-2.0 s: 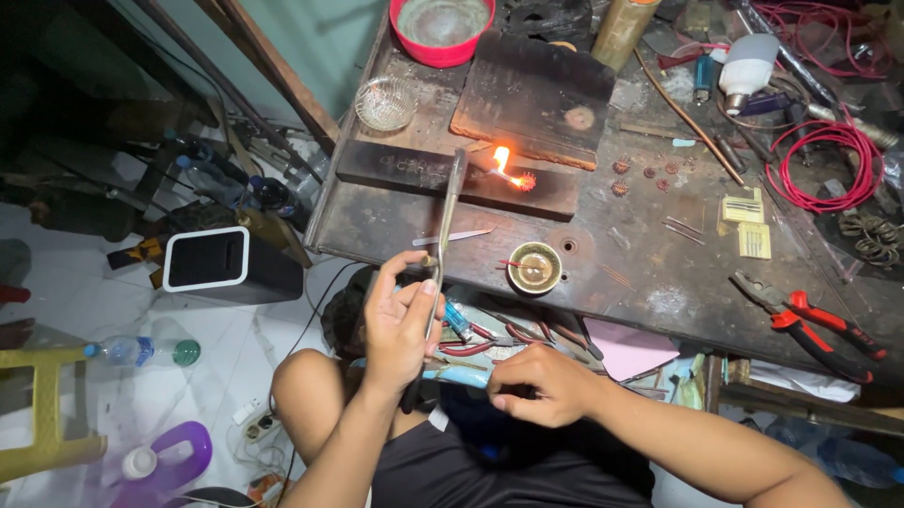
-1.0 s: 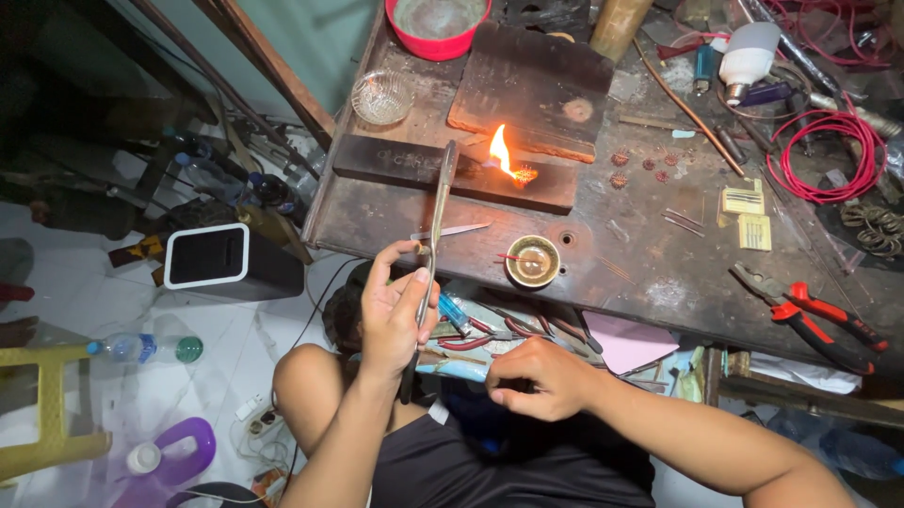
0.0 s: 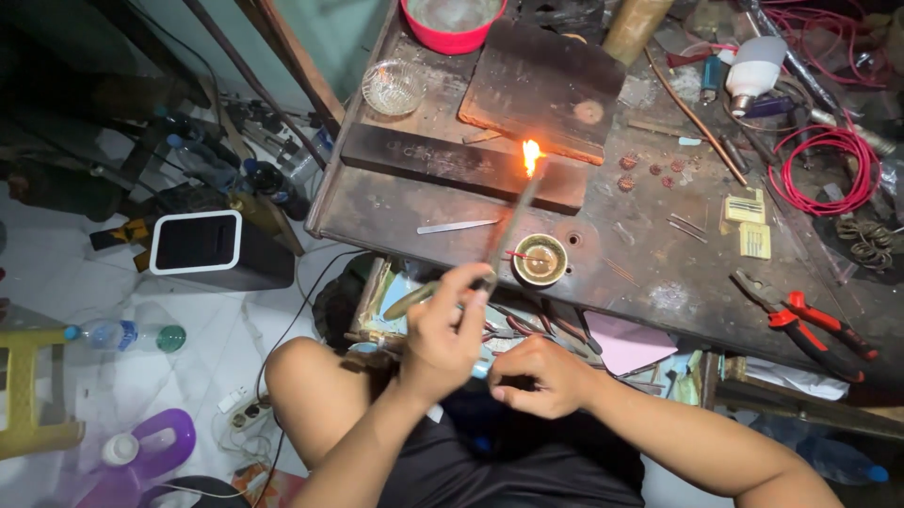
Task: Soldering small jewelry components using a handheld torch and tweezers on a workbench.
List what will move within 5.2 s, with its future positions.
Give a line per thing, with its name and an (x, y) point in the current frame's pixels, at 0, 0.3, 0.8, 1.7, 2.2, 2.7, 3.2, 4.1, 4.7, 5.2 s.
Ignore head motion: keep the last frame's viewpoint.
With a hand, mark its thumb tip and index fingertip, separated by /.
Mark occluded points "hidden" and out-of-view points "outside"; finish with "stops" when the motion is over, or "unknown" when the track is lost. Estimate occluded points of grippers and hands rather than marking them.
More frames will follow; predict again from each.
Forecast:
metal soldering torch: (503, 240) (565, 259) (561, 273) (568, 280) (580, 273) (569, 267) (552, 273) (560, 265) stops
left hand: (479, 296)/(486, 269) (513, 325)/(544, 294) (510, 348)/(540, 311) (512, 353)/(549, 315) (518, 352)/(556, 314) (512, 348)/(554, 306) (509, 347)/(539, 309) (509, 346)/(550, 300) stops
right hand: (491, 391)/(498, 395) (496, 414)/(510, 412) (501, 418)/(507, 418) (496, 418)/(512, 416) (499, 416)/(505, 417) (504, 413)/(512, 411) stops

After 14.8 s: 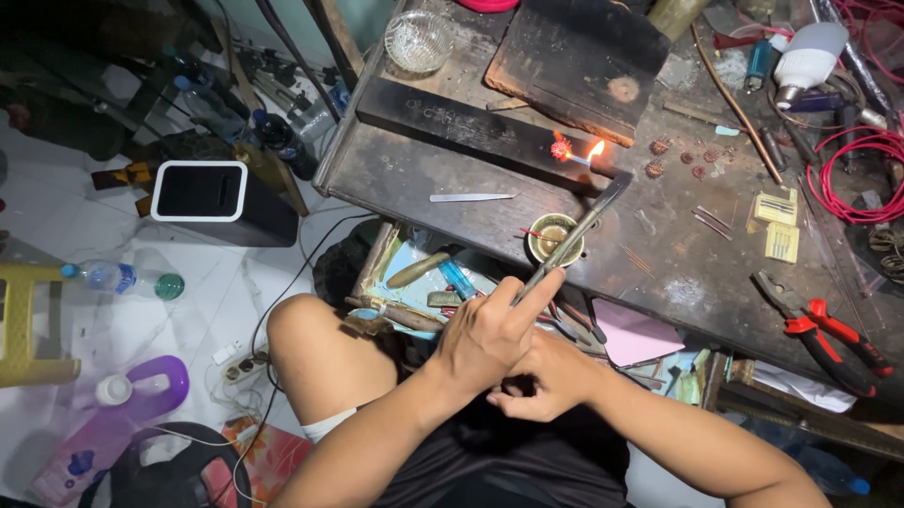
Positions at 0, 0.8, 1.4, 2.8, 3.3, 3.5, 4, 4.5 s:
metal soldering torch: (568, 241) (575, 249) (574, 248) (568, 242) (330, 136) (202, 80) (326, 24) (365, 42)
left hand: (514, 319)/(556, 272) (513, 322)/(560, 280) (513, 320)/(559, 279) (517, 317)/(554, 271) (447, 264)/(459, 240) (246, 174)/(220, 140) (320, 36)/(318, 54) (337, 90)/(332, 109)

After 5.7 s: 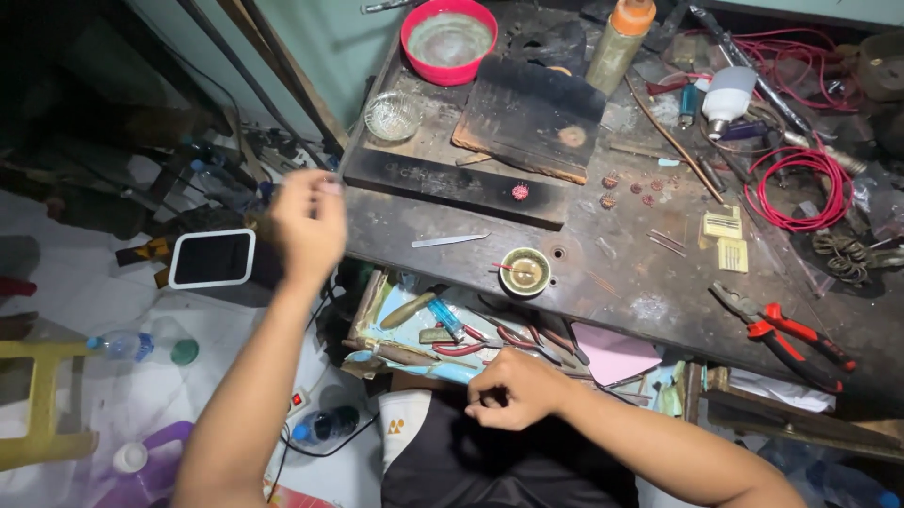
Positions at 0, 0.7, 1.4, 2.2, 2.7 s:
steel tweezers: (449, 240) (479, 185) (497, 184) (532, 182) (524, 184)
small round copper jewelry piece: (520, 192) (520, 192) (521, 194) (564, 171) (559, 172)
left hand: (327, 187)/(332, 179) (466, 190)/(464, 190) (468, 189)/(479, 194) (523, 190)/(525, 194) (494, 184)/(506, 194)

